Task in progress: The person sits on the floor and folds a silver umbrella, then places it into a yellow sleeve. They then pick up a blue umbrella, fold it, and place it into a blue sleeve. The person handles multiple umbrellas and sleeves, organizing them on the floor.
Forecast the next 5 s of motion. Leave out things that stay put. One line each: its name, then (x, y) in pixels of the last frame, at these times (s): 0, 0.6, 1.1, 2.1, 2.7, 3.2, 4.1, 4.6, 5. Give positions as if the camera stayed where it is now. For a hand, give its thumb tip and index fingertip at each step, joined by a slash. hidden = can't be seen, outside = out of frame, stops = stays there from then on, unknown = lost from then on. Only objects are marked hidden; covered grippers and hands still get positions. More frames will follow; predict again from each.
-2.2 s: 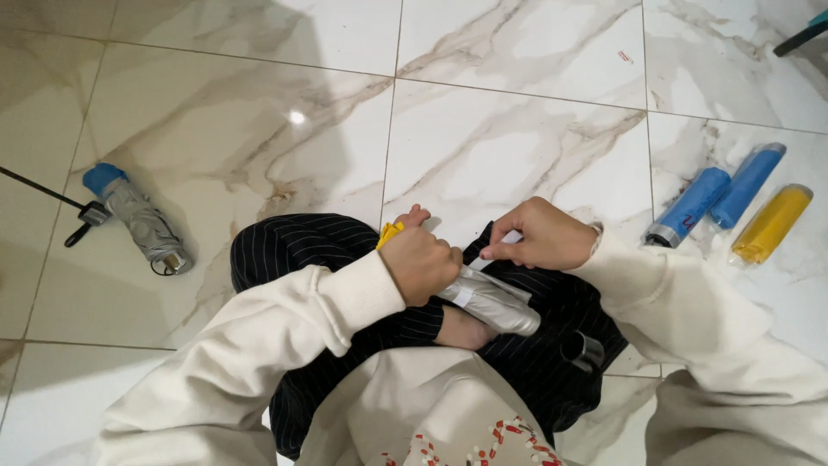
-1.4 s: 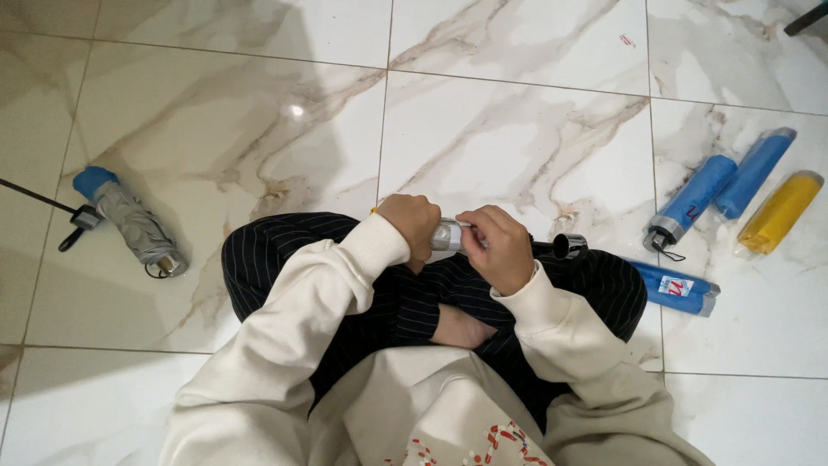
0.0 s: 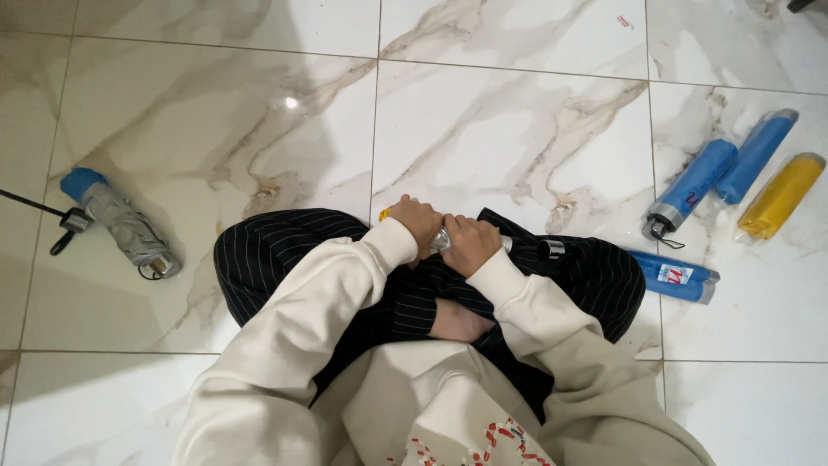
silver folding umbrella with yellow tip: (453, 238) (457, 230) (449, 202) (455, 230) (502, 191) stops
yellow umbrella sleeve: (781, 197) (781, 197) (781, 197) (781, 197) (781, 197) (781, 197) (696, 174) (528, 156) (483, 147)
clear plastic wrapper: (779, 201) (779, 201) (779, 201) (779, 201) (779, 201) (779, 201) (709, 173) (536, 150) (413, 139)
left hand: (419, 244)/(426, 231) (422, 234)/(425, 218) (401, 213)/(399, 191) (410, 190)/(414, 203) (450, 204)/(447, 168) (664, 243)/(697, 216) (721, 184)/(681, 170) (485, 175)/(518, 122) (376, 145)/(393, 104)
right hand: (448, 242)/(450, 229) (475, 246)/(473, 227) (635, 168)/(582, 150) (495, 219)/(494, 224) (528, 210)/(544, 190) (687, 219)/(713, 212) (676, 224)/(694, 214) (587, 160)/(608, 158) (540, 175)/(547, 169)

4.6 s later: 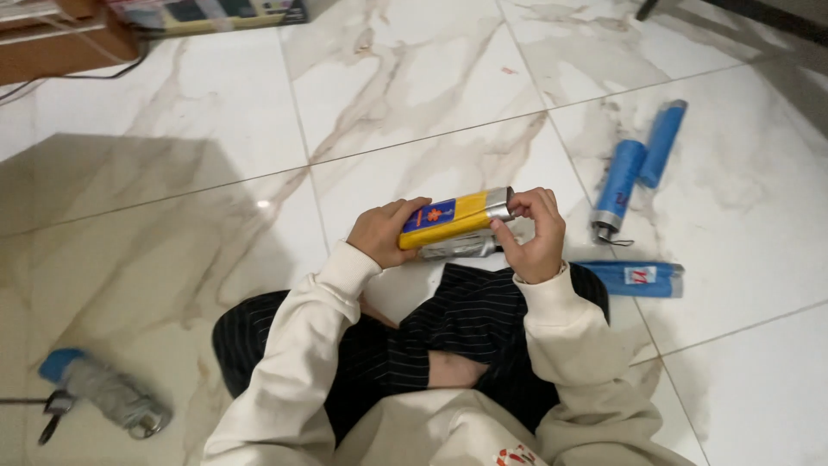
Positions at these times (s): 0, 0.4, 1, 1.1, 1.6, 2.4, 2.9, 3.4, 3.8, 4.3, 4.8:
silver folding umbrella with yellow tip: (455, 246) (455, 246) (455, 246) (455, 246) (455, 246) (455, 246) (455, 246) (426, 255) (408, 295) (421, 294) (437, 301)
yellow umbrella sleeve: (455, 217) (419, 217) (374, 199) (369, 223) (372, 215) (387, 215) (361, 238) (342, 239) (346, 238) (372, 227) (401, 216)
clear plastic wrapper: (450, 219) (343, 236) (306, 237) (298, 237) (248, 238) stops
left hand: (418, 250)/(429, 199) (324, 245)/(326, 208) (360, 231)/(361, 219) (356, 226)/(363, 221) (400, 258)/(372, 234) (407, 266)/(359, 226) (367, 237)/(367, 233) (341, 232)/(349, 228) (347, 232)/(353, 230) (395, 248)/(347, 238) (404, 263)/(398, 247)
right hand: (491, 219)/(507, 211) (462, 238)/(466, 231) (400, 258)/(401, 255) (386, 280)/(380, 271) (387, 253)/(389, 239) (398, 233)/(396, 225) (415, 229)/(414, 216) (410, 263)/(403, 238) (394, 300)/(379, 272) (409, 292)/(403, 250) (424, 298)/(414, 256)

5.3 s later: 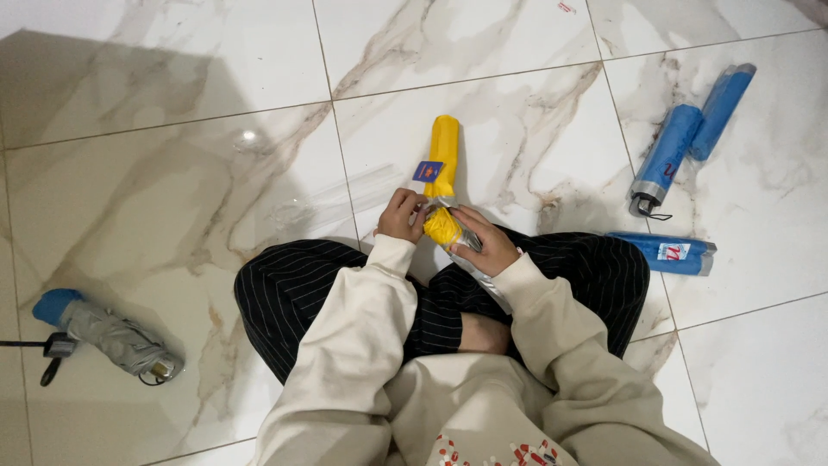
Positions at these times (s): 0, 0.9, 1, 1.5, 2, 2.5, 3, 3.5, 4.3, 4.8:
silver folding umbrella with yellow tip: (471, 258) (479, 263) (486, 271) (474, 270) (474, 270) (469, 267) (468, 265) (452, 256) (439, 258) (449, 255)
yellow umbrella sleeve: (442, 160) (444, 164) (447, 167) (454, 169) (440, 162) (415, 161) (411, 168) (416, 152) (382, 157) (398, 155)
left hand: (421, 209)/(426, 201) (418, 207)/(428, 191) (419, 209)/(429, 191) (428, 211)/(440, 191) (432, 208)/(437, 205) (433, 211)/(438, 208) (435, 211)/(442, 208) (436, 204)/(433, 202) (419, 179)/(409, 198) (417, 200)/(438, 204)
right hand: (452, 251)/(452, 211) (463, 246)/(463, 203) (470, 246)/(467, 206) (460, 240)/(462, 204) (454, 242)/(464, 204) (447, 230)/(464, 200) (448, 224)/(456, 190) (425, 237)/(448, 210) (432, 279)/(452, 249) (451, 226)/(428, 250)

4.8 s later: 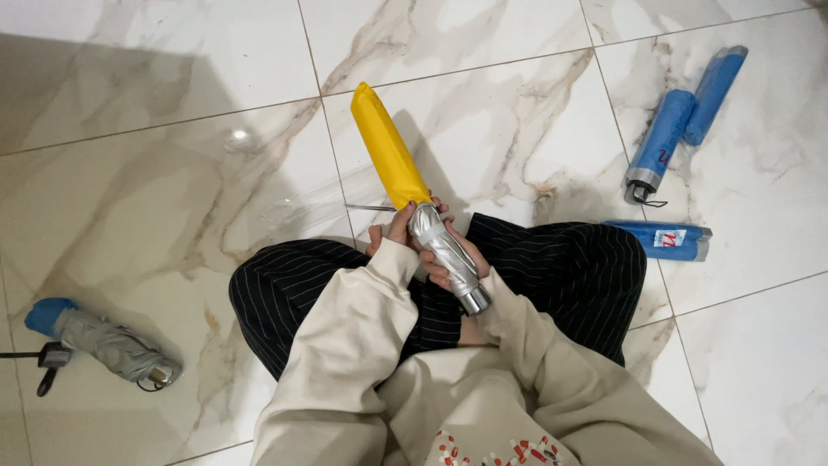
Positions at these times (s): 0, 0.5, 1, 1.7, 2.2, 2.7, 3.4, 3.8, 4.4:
silver folding umbrella with yellow tip: (444, 251) (427, 235) (426, 219) (451, 231) (456, 217) (470, 199) (528, 236) hidden hidden
yellow umbrella sleeve: (389, 150) (370, 145) (386, 171) (440, 183) (449, 193) (462, 239) (496, 249) (470, 177) (456, 167)
left hand: (410, 196)/(432, 199) (410, 194)/(416, 193) (429, 202)/(439, 203) (452, 216)/(455, 222) (463, 215)/(457, 251) (470, 189)/(457, 174) (493, 235)/(491, 204) (426, 203)/(428, 171) (360, 210)/(360, 157)
right hand: (445, 221)/(423, 246) (441, 265)/(447, 247) (441, 253)/(458, 229) (477, 231)/(484, 210) (476, 211)/(473, 201) (490, 216)/(497, 230) (515, 246)/(510, 219) (475, 231)/(473, 224) (441, 208)/(450, 168)

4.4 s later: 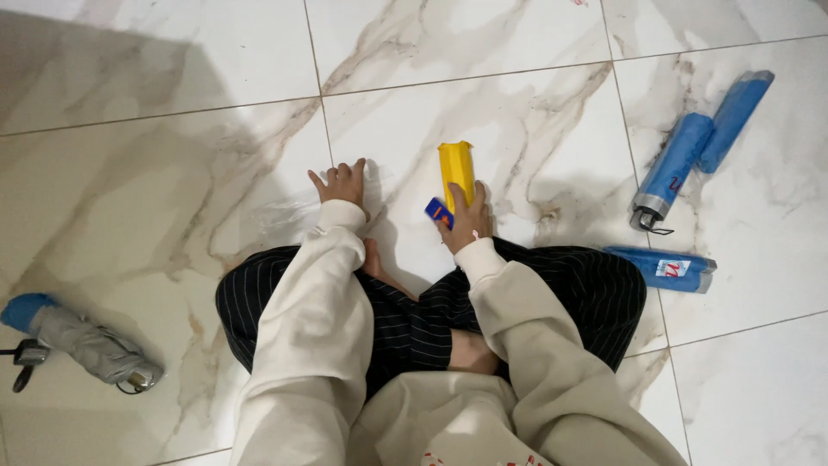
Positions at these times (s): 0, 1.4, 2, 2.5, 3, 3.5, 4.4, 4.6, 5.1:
yellow umbrella sleeve: (458, 184) (471, 251) (468, 260) (468, 264) (465, 256) (448, 251) (393, 225) (469, 236) (485, 252)
clear plastic wrapper: (323, 197) (362, 201) (368, 213) (370, 216) (363, 213) (371, 215) (390, 226) (469, 237) (486, 253)
left hand: (356, 217)/(360, 163) (413, 215)/(422, 194) (438, 245)/(447, 227) (436, 249)/(451, 229) (427, 244)/(438, 218) (431, 250)/(444, 225) (453, 242)/(454, 203) (493, 253)/(483, 201) (493, 241)/(487, 209)
right hand: (440, 224)/(452, 184) (474, 266)/(459, 210) (455, 270)/(462, 232) (453, 264)/(454, 227) (466, 250)/(452, 226) (442, 250)/(458, 224) (474, 238)/(476, 214) (488, 227)/(494, 197) (503, 225)/(525, 202)

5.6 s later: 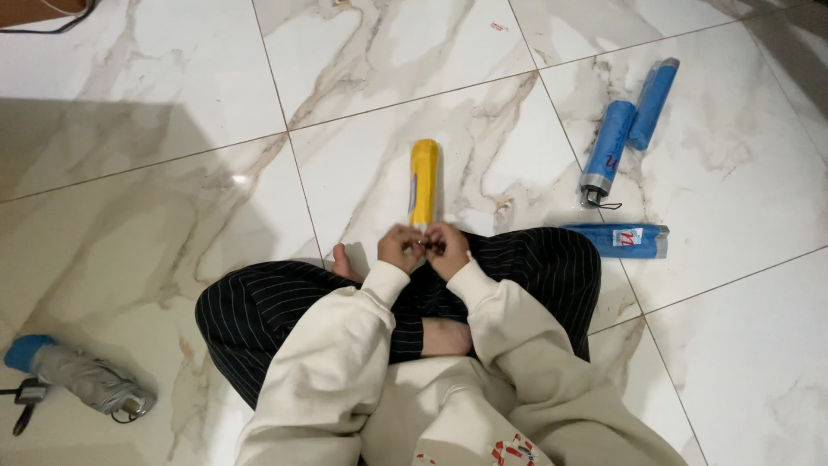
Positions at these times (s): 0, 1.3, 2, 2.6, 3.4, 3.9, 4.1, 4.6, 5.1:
yellow umbrella sleeve: (423, 185) outside outside stops
clear plastic wrapper: (423, 185) outside outside stops
umbrella in blue sleeve: (607, 151) (607, 151) (607, 151) (610, 169) outside outside outside (677, 304) (485, 214)
left hand: (420, 245)/(426, 238) outside (610, 213)/(613, 201) (602, 187)/(580, 176) outside/(621, 463) outside (655, 443)/(625, 408) (673, 280)/(665, 286) (494, 198)/(473, 196)
right hand: (427, 252)/(427, 235) outside (603, 218)/(629, 208) (593, 202)/(599, 191) outside outside outside (704, 392)/(755, 385) (543, 283)/(559, 270)

